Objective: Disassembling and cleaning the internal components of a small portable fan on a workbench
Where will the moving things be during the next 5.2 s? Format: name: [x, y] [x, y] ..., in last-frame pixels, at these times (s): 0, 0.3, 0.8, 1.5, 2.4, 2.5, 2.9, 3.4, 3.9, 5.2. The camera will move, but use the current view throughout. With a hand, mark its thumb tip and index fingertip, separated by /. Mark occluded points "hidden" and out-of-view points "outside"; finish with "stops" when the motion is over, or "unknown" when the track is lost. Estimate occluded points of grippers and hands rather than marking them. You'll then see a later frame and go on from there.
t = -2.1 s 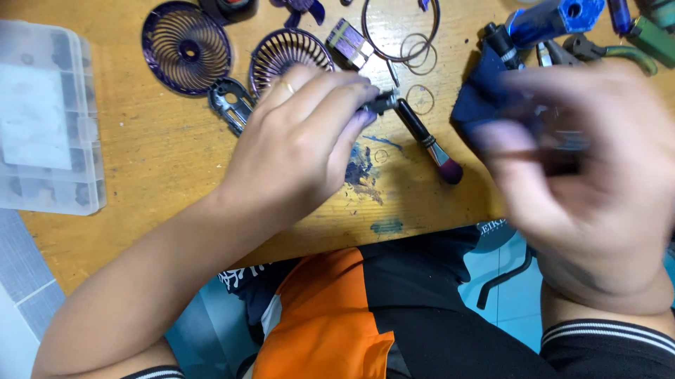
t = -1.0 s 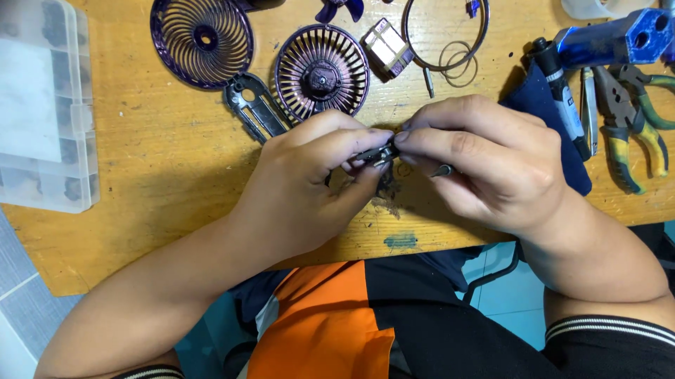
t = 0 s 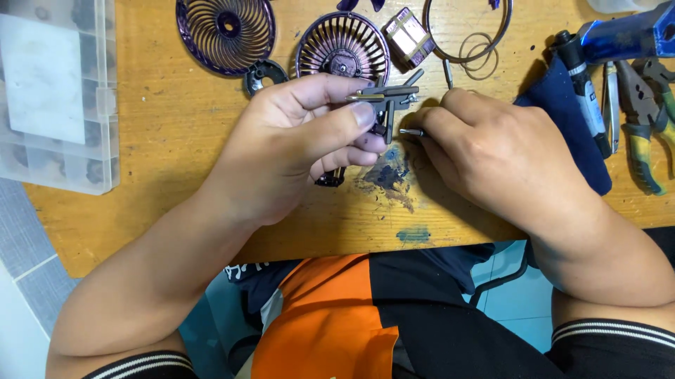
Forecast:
bunch of metal screwdriver bits: [388, 100] [385, 93] [399, 101] [388, 95] [401, 107] [401, 106] [401, 105] [386, 88] [376, 78] [407, 125]
slim precision screwdriver: [420, 133] [445, 124] [434, 180] [491, 56] [435, 184] [432, 186] [424, 188] [462, 178] [423, 127] [519, 135]
left hand: [368, 112]/[378, 98] [367, 110]/[374, 91] [386, 125]/[388, 104] [366, 113]/[372, 105] [387, 131]/[393, 122] [386, 127]/[392, 118] [382, 124]/[392, 121] [364, 109]/[379, 104] [351, 100]/[359, 83] [379, 136]/[398, 107]
right hand: [413, 135]/[439, 127] [438, 123]/[437, 99] [430, 145]/[406, 125] [469, 44]/[475, 33] [433, 160]/[413, 121] [434, 152]/[411, 125] [430, 143]/[409, 122] [441, 146]/[452, 116] [427, 126]/[416, 95] [453, 141]/[434, 94]

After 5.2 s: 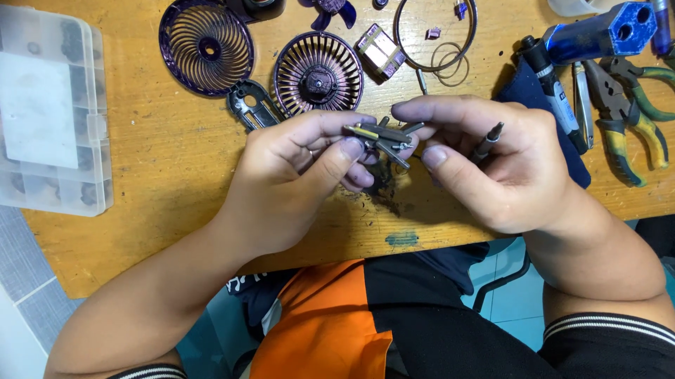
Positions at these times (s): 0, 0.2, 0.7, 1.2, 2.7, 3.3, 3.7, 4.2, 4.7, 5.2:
bunch of metal screwdriver bits: [382, 139] [382, 139] [385, 133] [378, 131] [384, 137] [391, 140] [387, 143] [378, 148] [368, 157] hidden
slim precision screwdriver: [486, 143] [482, 148] [484, 142] [479, 139] hidden [517, 167] [467, 190] [527, 118] [477, 95] [525, 76]
tiny silver screw: hidden hidden hidden hidden hidden hidden hidden hidden [433, 99] [453, 83]
left hand: [355, 151]/[373, 122] [355, 145]/[369, 115] [373, 176]/[378, 114] [353, 146]/[370, 161] [343, 156]/[353, 115] [350, 161]/[372, 129] [354, 163]/[378, 130] [358, 164]/[371, 147] [333, 175]/[358, 172] [396, 116]/[387, 125]
right hand: [426, 151]/[405, 108] [418, 155]/[403, 107] [417, 140]/[406, 105] [427, 124]/[413, 95] [412, 140]/[410, 110] [449, 119]/[443, 109] [435, 144]/[407, 136] [481, 83]/[474, 82] [450, 98]/[442, 90] [462, 74]/[461, 69]

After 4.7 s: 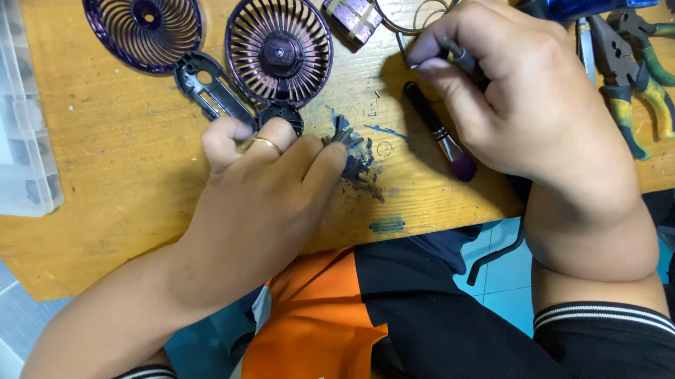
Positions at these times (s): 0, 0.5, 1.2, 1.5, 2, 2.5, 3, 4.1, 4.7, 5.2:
slim precision screwdriver: [464, 60] [519, 33] [535, 76] [489, 127] [460, 134] [470, 141] [488, 130] [484, 129] [487, 139] [483, 129]
tiny silver screw: [413, 66] [435, 46] [445, 66] [408, 96] [388, 97] [387, 104] [393, 109] stops
left hand: [303, 160]/[331, 155] [372, 88]/[362, 99] [398, 83]/[400, 74] [379, 101]/[377, 72] [378, 114]/[366, 63] [377, 117]/[365, 63] [381, 120]/[366, 60] [379, 116]/[351, 43] [379, 118]/[361, 42] [363, 104]/[366, 41]
right hand: [433, 65]/[423, 55] [445, 34]/[444, 27] [469, 51]/[454, 50] [429, 95]/[416, 88] [411, 105]/[399, 94] [407, 113]/[393, 97] [406, 105]/[406, 105] [403, 107]/[397, 90] [396, 113]/[395, 103] [399, 101]/[396, 100]

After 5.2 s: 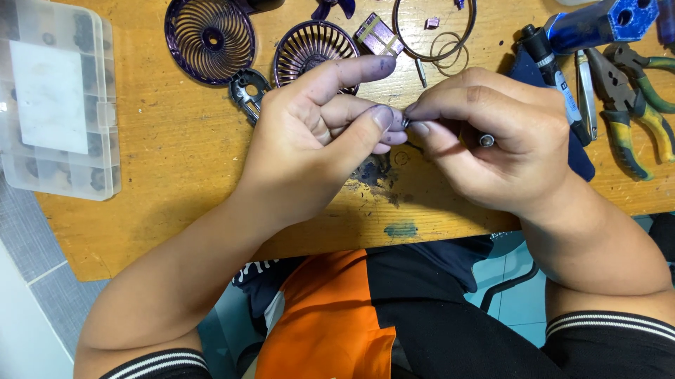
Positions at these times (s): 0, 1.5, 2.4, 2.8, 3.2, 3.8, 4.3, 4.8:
bunch of metal screwdriver bits: hidden hidden hidden [356, 150] [356, 150] [364, 154] [376, 139] [374, 118]
slim precision screwdriver: [485, 140] [426, 104] [468, 86] [432, 115] [400, 126] [487, 108] [525, 111] [476, 161]
left hand: [386, 117]/[390, 67] [365, 108]/[390, 59] [356, 93]/[407, 43] [352, 109]/[356, 79] [304, 92]/[319, 69] [370, 168]/[327, 158] [376, 151]/[362, 131] [367, 121]/[391, 124]
right hand: [415, 116]/[413, 115] [418, 107]/[412, 88] [447, 85]/[433, 72] [412, 101]/[404, 83] [400, 107]/[383, 94] [448, 66]/[438, 60] [481, 58]/[465, 44] [417, 135]/[421, 88]

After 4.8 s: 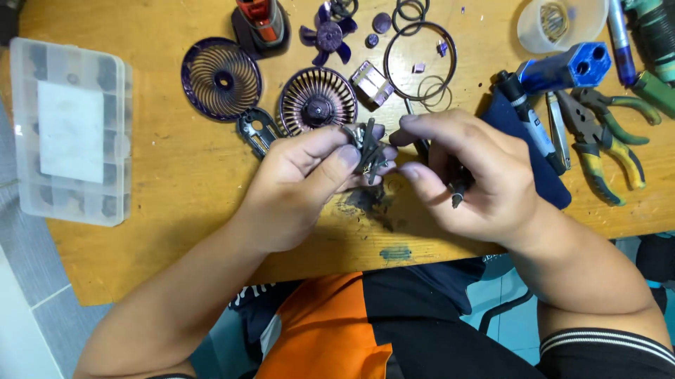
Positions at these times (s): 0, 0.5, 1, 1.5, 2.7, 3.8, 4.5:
bunch of metal screwdriver bits: [368, 149] [378, 154] [379, 154] [381, 158] [367, 145] [363, 138] [366, 143]
slim precision screwdriver: [460, 189] [460, 179] [462, 176] [462, 177] [460, 189] [442, 186] [446, 177]
left hand: [363, 153]/[383, 155] [368, 169]/[377, 136] [367, 166]/[379, 141] [366, 166]/[381, 141] [360, 157]/[355, 145] [352, 150]/[348, 132] [351, 154]/[348, 139]
right hand: [407, 165]/[410, 125] [406, 161]/[409, 124] [403, 164]/[410, 128] [402, 162]/[407, 134] [401, 170]/[397, 150] [390, 165]/[387, 153] [397, 162]/[395, 149]

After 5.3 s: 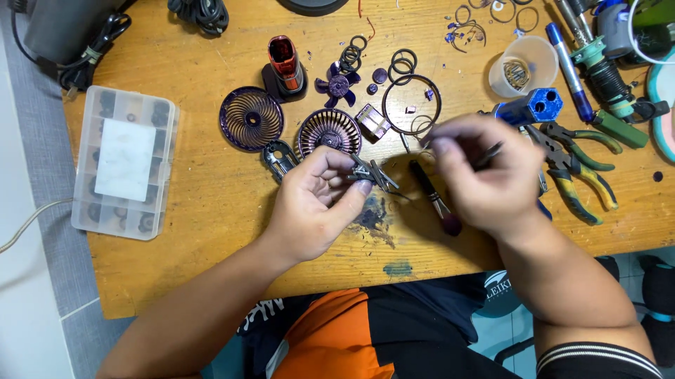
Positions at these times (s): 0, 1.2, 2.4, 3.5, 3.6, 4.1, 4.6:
bunch of metal screwdriver bits: [372, 174] [353, 160] [366, 174] [355, 153] [356, 153] [371, 162] [373, 165]
slim precision screwdriver: [487, 156] hidden [440, 191] [456, 94] [457, 88] [437, 173] [447, 156]
left hand: [365, 187]/[356, 171] [343, 171]/[335, 162] [369, 191]/[366, 167] [341, 157]/[349, 158] [342, 157]/[348, 161] [347, 158]/[367, 183] [364, 189]/[370, 142]

